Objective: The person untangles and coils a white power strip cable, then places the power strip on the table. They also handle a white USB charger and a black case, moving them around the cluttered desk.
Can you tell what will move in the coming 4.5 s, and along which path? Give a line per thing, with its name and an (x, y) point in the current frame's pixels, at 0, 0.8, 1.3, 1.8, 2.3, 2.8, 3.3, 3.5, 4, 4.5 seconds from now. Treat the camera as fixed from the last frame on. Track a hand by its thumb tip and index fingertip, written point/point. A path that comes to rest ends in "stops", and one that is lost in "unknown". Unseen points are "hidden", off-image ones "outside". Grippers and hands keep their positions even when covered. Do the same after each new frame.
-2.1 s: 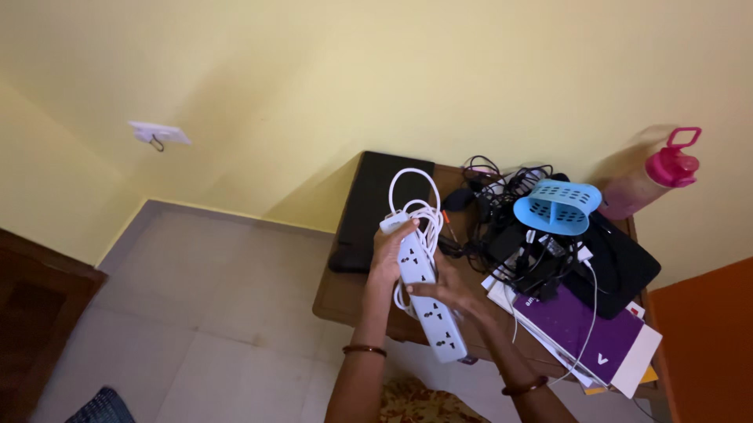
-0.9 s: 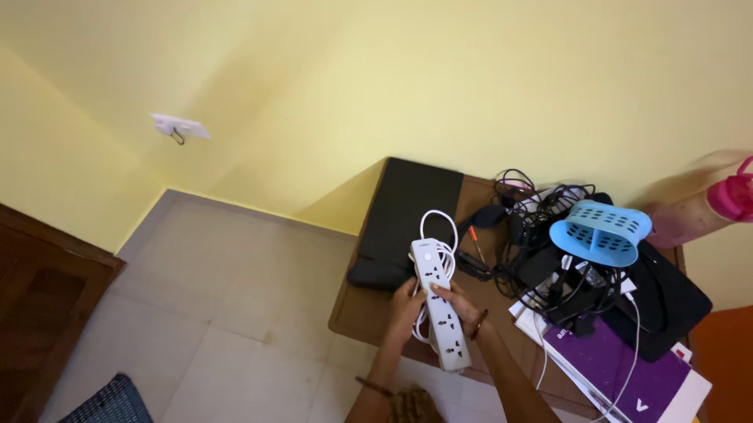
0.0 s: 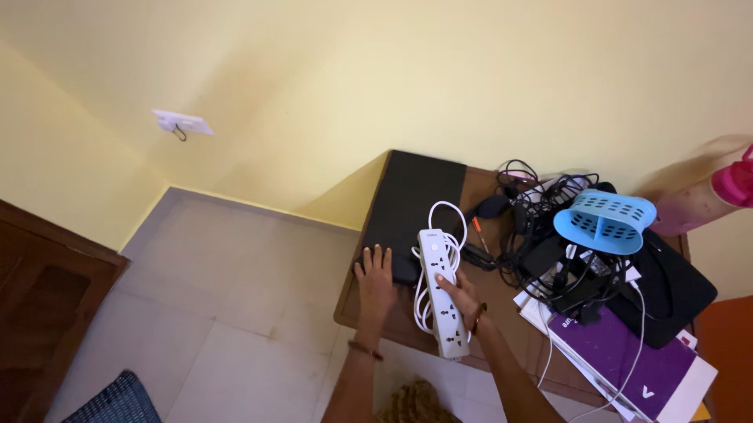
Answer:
white power strip with cable: (444, 293) (414, 287) (411, 302) (427, 310) (422, 315) (414, 303) (420, 311) (415, 311) (402, 301) (417, 302)
black oval case: (394, 269) (365, 272) (369, 273) (366, 270) (312, 256) (315, 254) (399, 252) (408, 252) (407, 253) (361, 220)
left hand: (394, 279)/(387, 247) (383, 277)/(352, 278) (384, 277)/(354, 272) (381, 285)/(346, 263) (324, 261)/(300, 254) (325, 261)/(305, 248) (401, 271)/(384, 234) (408, 273)/(392, 237) (408, 273)/(392, 237) (366, 241)/(340, 212)
right hand: (438, 278)/(445, 266) (414, 271)/(420, 266) (407, 288)/(416, 278) (422, 302)/(431, 269) (418, 318)/(409, 273) (406, 295)/(401, 271) (410, 297)/(416, 271) (411, 311)/(417, 282) (408, 316)/(414, 276) (438, 310)/(434, 284)

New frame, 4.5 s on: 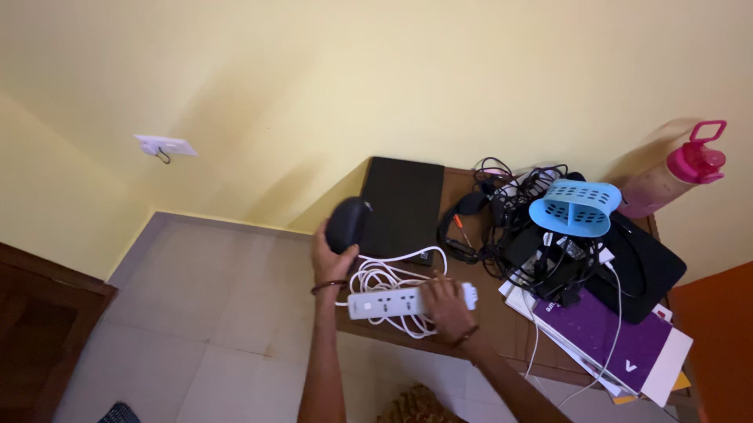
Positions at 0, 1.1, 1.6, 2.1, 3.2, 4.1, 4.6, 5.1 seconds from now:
white power strip with cable: (411, 302) (516, 290) (526, 332) (528, 362) (508, 271) (414, 240) (386, 274) (408, 238)
black oval case: (347, 226) (369, 283) (393, 223) (435, 204) (452, 188) stops
left hand: (354, 246)/(326, 220) (377, 296)/(357, 270) (398, 241)/(377, 212) (443, 222)/(415, 202) (414, 238)/(400, 222) (436, 256)/(429, 247) (406, 270)/(412, 267) (424, 336)/(409, 297)
right hand: (432, 309)/(426, 283) (531, 308)/(535, 276) (548, 346)/(542, 317) (548, 381)/(549, 350) (533, 273)/(517, 248) (429, 231)/(409, 214) (427, 304)/(417, 265) (439, 275)/(440, 240)

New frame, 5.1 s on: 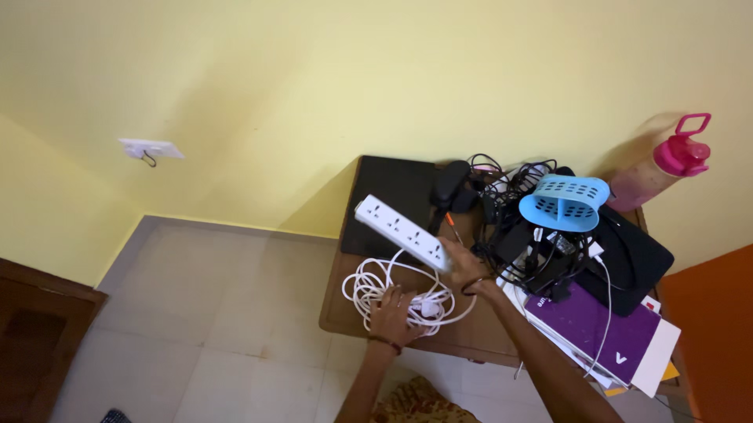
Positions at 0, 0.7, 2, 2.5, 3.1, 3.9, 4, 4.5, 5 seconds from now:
white power strip with cable: (407, 235) (390, 270) (382, 275) (383, 270) (384, 274) (381, 272) (379, 272) (376, 273) (383, 279)
left hand: (425, 332)/(410, 294) (393, 303)/(395, 288) (397, 296)/(401, 254) (396, 303)/(403, 262) (379, 308)/(391, 270) (359, 315)/(375, 267) (365, 303)/(382, 265) (368, 301)/(381, 275) (384, 328)/(395, 272)
right hand: (439, 271)/(439, 236) (430, 292)/(414, 261) (417, 293)/(401, 271) (407, 328)/(403, 280) (407, 314)/(394, 280) (404, 337)/(389, 286) (402, 339)/(390, 286) (403, 330)/(397, 285) (481, 288)/(498, 261)

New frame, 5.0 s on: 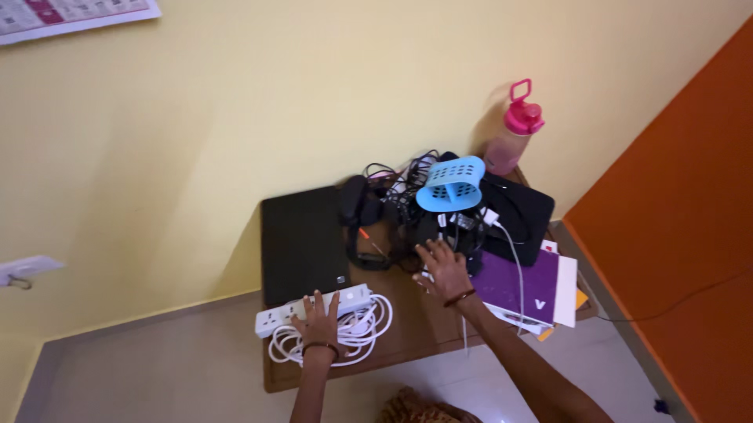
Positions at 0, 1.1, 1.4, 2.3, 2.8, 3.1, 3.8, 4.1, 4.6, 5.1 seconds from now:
white USB charger with cable: (489, 217) (489, 218) (498, 226) (482, 228) (489, 224) (497, 228) (502, 235) (474, 213) (476, 219) (498, 217)
left hand: (343, 353)/(334, 295) (449, 276)/(438, 243) (464, 263)/(453, 232) (480, 232)/(475, 205) (486, 227)/(481, 200) (500, 228)/(495, 212) (507, 232)/(502, 220) (479, 212)/(465, 196) (425, 205)/(460, 194) (455, 216)/(465, 187)
right hand: (415, 277)/(419, 246) (499, 227)/(493, 229) (500, 208)/(492, 210) (521, 211)/(510, 209) (514, 200)/(503, 195) (500, 206)/(494, 192) (500, 212)/(501, 209) (505, 217)/(500, 205) (484, 278)/(476, 269) (481, 298)/(480, 290)

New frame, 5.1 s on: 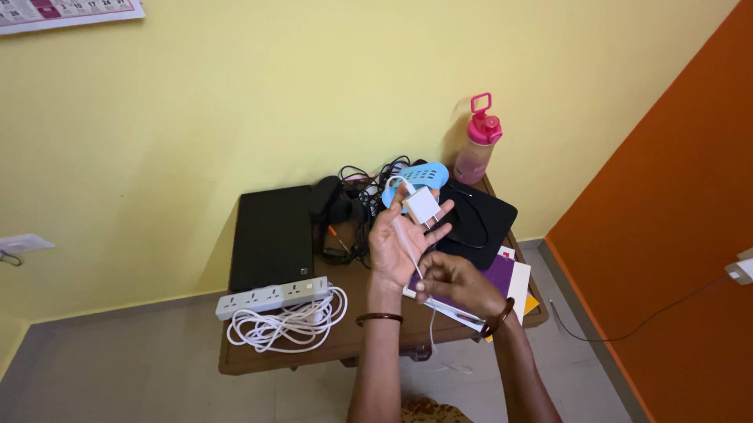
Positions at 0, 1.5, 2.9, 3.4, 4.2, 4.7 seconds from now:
white USB charger with cable: (421, 206) (438, 217) (432, 216) (448, 241) (438, 225) (453, 248)
left hand: (393, 207)/(408, 183) (429, 217)/(426, 210) (421, 214)/(418, 208) (436, 231)/(435, 225) (428, 222)/(423, 219) (439, 239)/(440, 229)
right hand: (420, 287)/(421, 280) (447, 246)/(443, 237) (442, 241)/(442, 234) (449, 253)/(450, 242) (428, 266)/(438, 272) (442, 260)/(442, 250)

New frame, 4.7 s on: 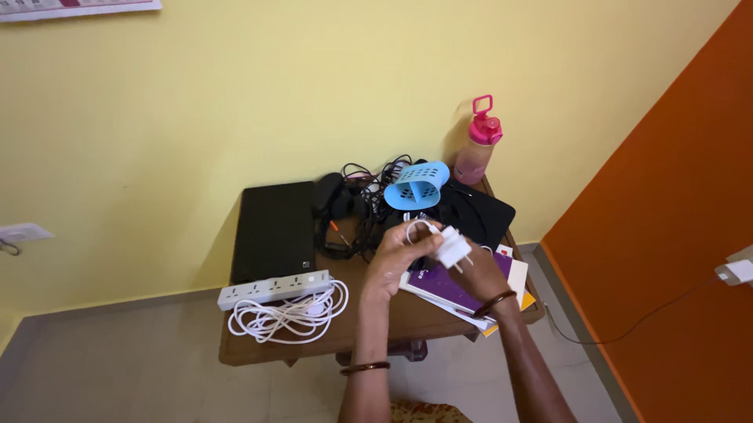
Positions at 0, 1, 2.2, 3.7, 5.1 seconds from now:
white USB charger with cable: (452, 248) (433, 225) (433, 227) (437, 249) (436, 247)
left hand: (438, 239)/(439, 229) (425, 222)/(418, 218) (426, 226)/(418, 221) (426, 229)/(414, 222) (440, 222)/(448, 211)
right hand: (440, 260)/(440, 250) (440, 250)/(448, 249) (447, 247)/(450, 244) (455, 233)/(457, 226) (452, 228)/(450, 223)

